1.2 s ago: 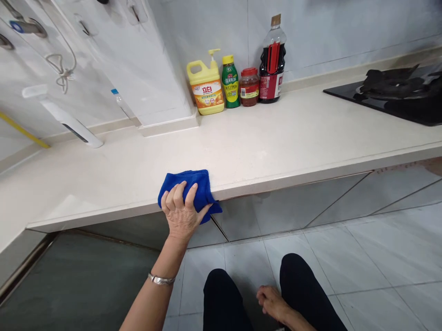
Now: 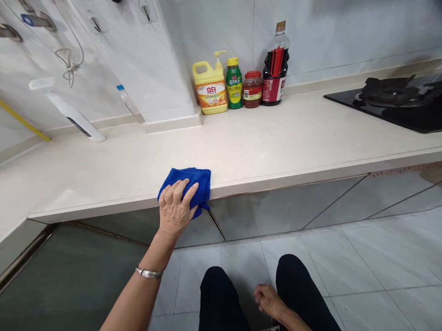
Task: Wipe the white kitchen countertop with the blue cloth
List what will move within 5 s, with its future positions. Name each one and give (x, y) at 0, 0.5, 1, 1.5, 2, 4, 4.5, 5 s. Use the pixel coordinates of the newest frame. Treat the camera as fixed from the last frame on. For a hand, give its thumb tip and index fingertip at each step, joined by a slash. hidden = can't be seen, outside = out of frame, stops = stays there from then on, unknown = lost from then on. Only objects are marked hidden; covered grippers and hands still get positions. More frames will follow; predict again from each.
blue cloth: (186, 189) (188, 192) (189, 191) (189, 190) (188, 190) (253, 176) (269, 175) (229, 179)
left hand: (197, 199)/(197, 183) (198, 210)/(197, 185) (203, 200)/(197, 181) (209, 194)/(195, 179) (200, 196)/(196, 179) (262, 180)/(265, 168) (272, 179)/(289, 165) (233, 187)/(245, 173)
right hand: (258, 301)/(256, 302) (257, 299)/(254, 301) (255, 300)/(253, 301) (256, 301)/(254, 302) (257, 302)/(255, 304) (253, 295)/(247, 296) (258, 292)/(255, 292) (258, 290)/(256, 291)

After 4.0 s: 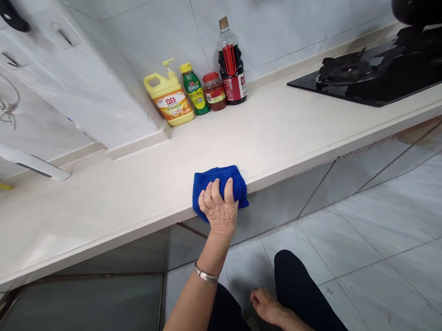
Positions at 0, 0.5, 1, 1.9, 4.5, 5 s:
blue cloth: (220, 190) (236, 186) (195, 200) (118, 234) (81, 253) (83, 254)
left hand: (233, 191)/(230, 180) (242, 188)/(251, 173) (204, 205)/(207, 192) (139, 237)/(125, 227) (104, 251)/(84, 241) (123, 243)/(74, 246)
right hand: (256, 304)/(251, 307) (261, 300)/(258, 300) (260, 299)/(258, 300) (259, 305)/(259, 308) unknown

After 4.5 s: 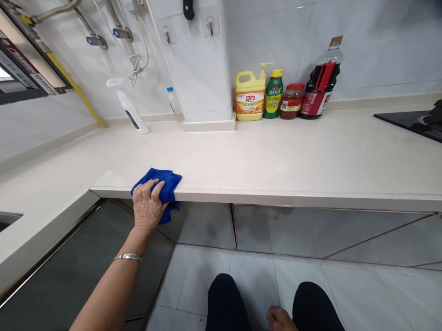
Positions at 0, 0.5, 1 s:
blue cloth: (157, 189) (160, 190) (182, 192)
left hand: (169, 196)/(162, 181) (183, 196)/(158, 182) (202, 207)/(190, 182)

